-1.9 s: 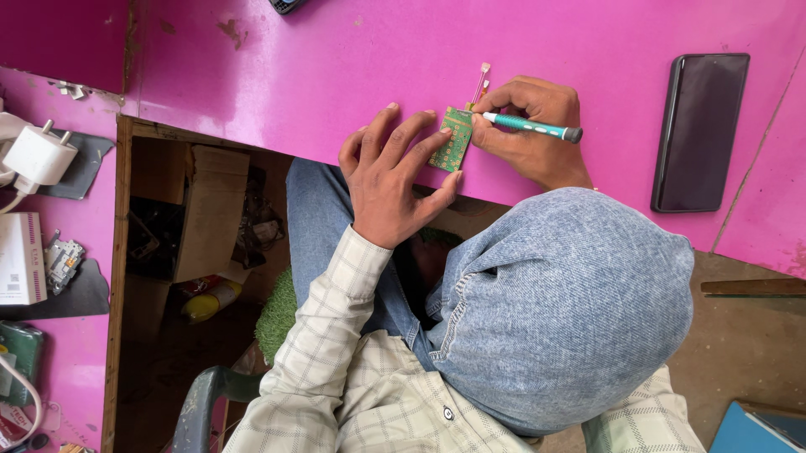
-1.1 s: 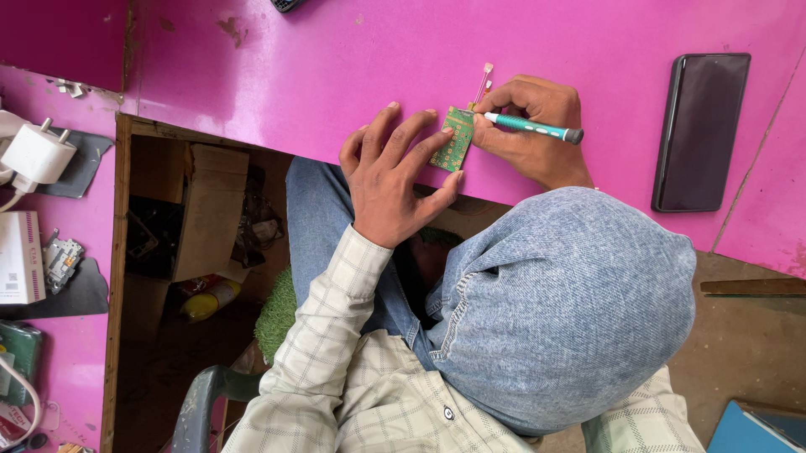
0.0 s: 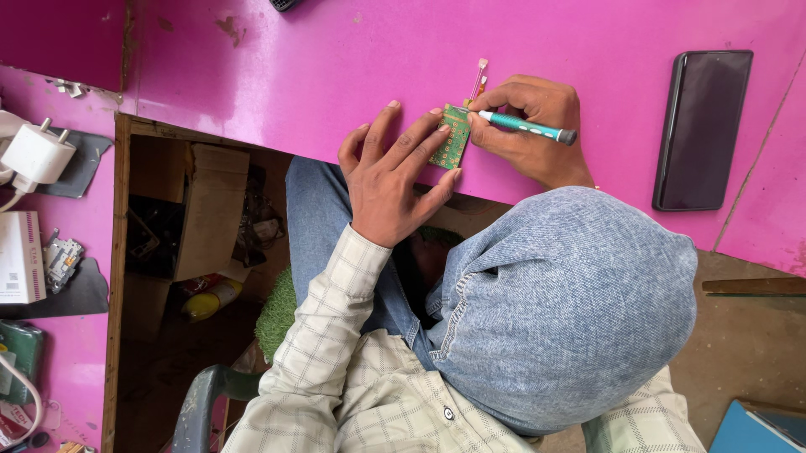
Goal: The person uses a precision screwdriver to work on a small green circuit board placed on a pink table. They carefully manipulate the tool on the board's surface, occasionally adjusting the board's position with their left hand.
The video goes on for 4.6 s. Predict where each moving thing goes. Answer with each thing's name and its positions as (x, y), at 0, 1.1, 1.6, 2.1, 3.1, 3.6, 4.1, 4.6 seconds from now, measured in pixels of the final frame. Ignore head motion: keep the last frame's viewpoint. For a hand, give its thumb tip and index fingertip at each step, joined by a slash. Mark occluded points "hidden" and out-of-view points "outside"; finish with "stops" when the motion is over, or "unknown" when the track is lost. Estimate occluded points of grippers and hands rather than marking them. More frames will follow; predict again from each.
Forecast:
teal precision screwdriver: (520, 125) (526, 120) (533, 116) (519, 136) (537, 117) (526, 121) (534, 114) (531, 123)
left hand: (455, 171)/(443, 126) (454, 172)/(443, 127) (455, 172)/(444, 123) (447, 157)/(435, 123) (432, 149)/(415, 141) (457, 167)/(426, 126) (442, 161)/(424, 124) (436, 154)/(421, 113)
right hand: (468, 120)/(476, 107) (472, 110)/(480, 98) (478, 105)/(487, 97) (466, 137)/(472, 124) (483, 107)/(495, 107) (473, 118)/(486, 113) (480, 112)/(493, 111) (476, 121)/(489, 116)

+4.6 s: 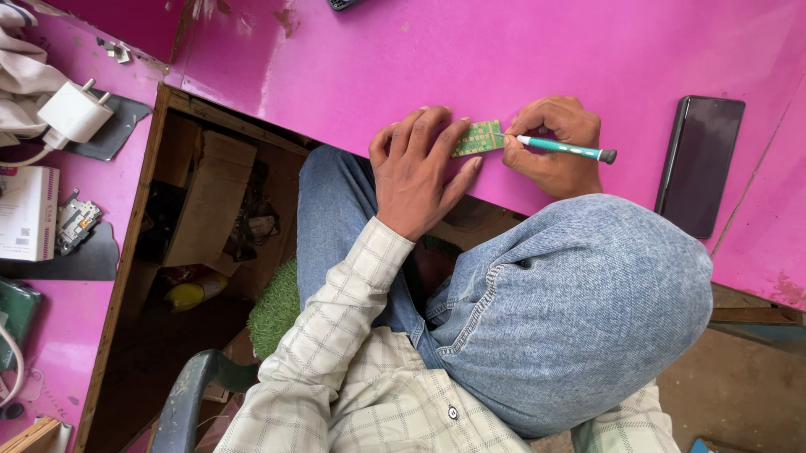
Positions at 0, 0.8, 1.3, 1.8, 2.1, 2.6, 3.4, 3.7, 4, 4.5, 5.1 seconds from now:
teal precision screwdriver: (557, 146) (550, 146) (552, 148) (545, 141) (547, 139) (545, 140) (543, 145) (543, 146) (546, 140) (548, 138) (541, 149)
small green circuit board: (476, 138) (476, 148) (465, 122) stops
left hand: (470, 161)/(464, 122) (457, 167)/(471, 109) (459, 148)/(472, 98) (458, 147)/(467, 104) stops
right hand: (507, 139)/(519, 136) (503, 139)/(516, 135) (501, 141)/(512, 139) (496, 134)/(507, 132) (494, 133)/(506, 130) (494, 135)/(505, 132) (495, 140)/(505, 135) (495, 138)/(504, 134) (497, 130)/(506, 128) (496, 131)/(505, 129) (494, 145)/(503, 139)

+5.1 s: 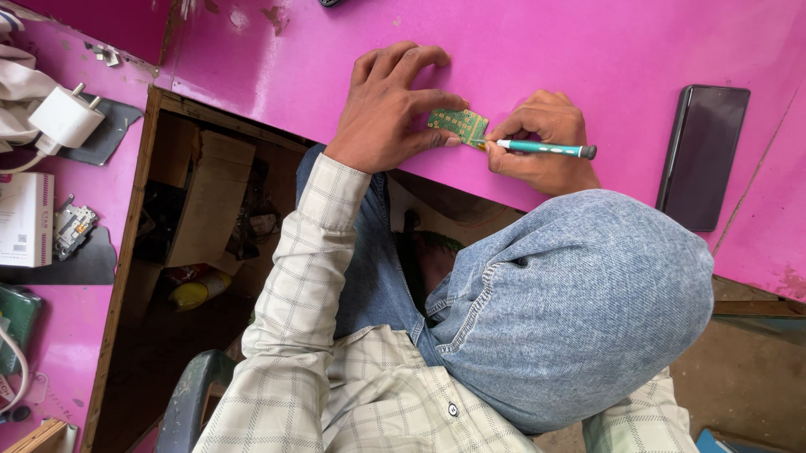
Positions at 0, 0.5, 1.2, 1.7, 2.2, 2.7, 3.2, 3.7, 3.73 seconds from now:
teal precision screwdriver: (535, 147) (537, 144) (541, 138) (542, 137) (497, 183) (542, 155) (524, 140) stops
right hand: (488, 144)/(497, 138) (489, 139)/(498, 135) (490, 129)/(502, 127) (495, 123)/(501, 121) (468, 146)/(465, 126) (526, 129)/(528, 103) (493, 135)/(506, 123) (494, 138)/(507, 128) (493, 141)/(506, 131)

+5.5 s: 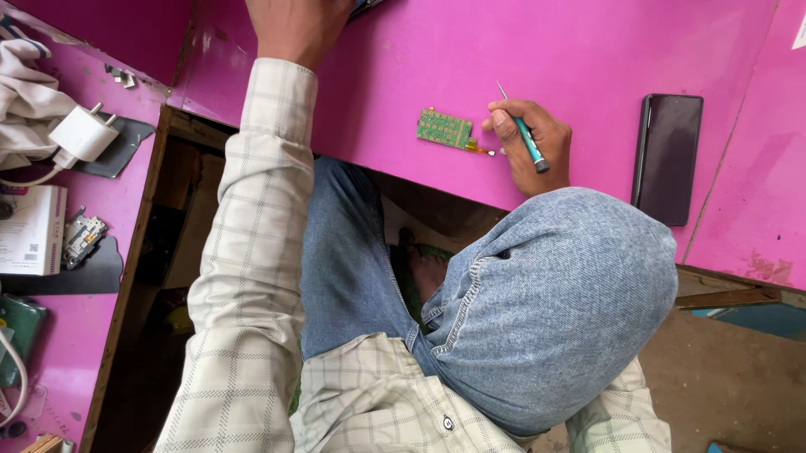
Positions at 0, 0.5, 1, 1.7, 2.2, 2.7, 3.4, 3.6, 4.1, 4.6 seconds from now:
teal precision screwdriver: (523, 130) (529, 133) (508, 141) (515, 140) (519, 157) stops
right hand: (495, 112)/(493, 108) (502, 113)/(499, 110) (463, 160)/(480, 126) (493, 141)/(497, 121) (505, 155)/(506, 142) (501, 158)/(506, 146) (501, 156)/(505, 144) (499, 155)/(503, 143) (505, 154)/(508, 138) (498, 154)/(503, 143)

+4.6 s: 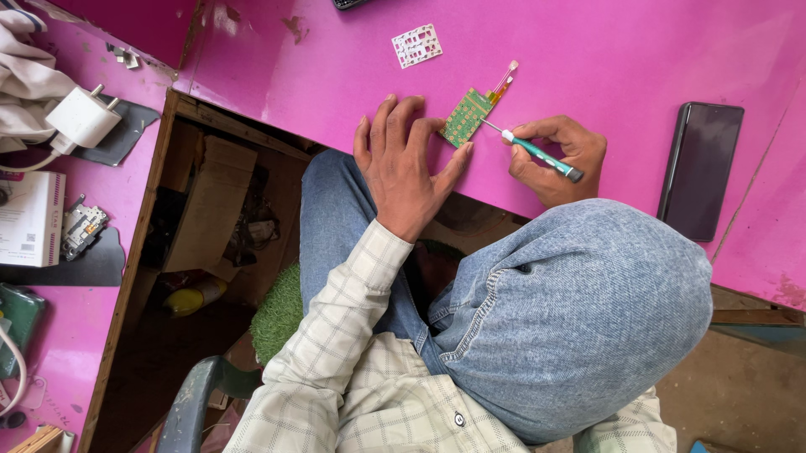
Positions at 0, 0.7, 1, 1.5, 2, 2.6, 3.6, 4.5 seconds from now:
teal precision screwdriver: (533, 150) (535, 147) (559, 155) (549, 167) (535, 160) (577, 181) outside hidden
small green circuit board: (466, 118) (467, 117) (467, 116) (465, 117) (462, 140) stops
left hand: (468, 148)/(439, 126) (468, 147)/(440, 126) (467, 146)/(439, 126) (462, 144)/(437, 120) (461, 150)/(424, 98) (290, 383)/(283, 355) (294, 348)/(285, 328) (284, 350)/(274, 339)
right hand: (513, 145)/(519, 133) (515, 143)/(521, 130) (545, 143)/(537, 137) (541, 151)/(545, 147) (525, 152)/(541, 147) (547, 178)/(558, 166) (426, 273)/(429, 256) (429, 213)/(411, 215)

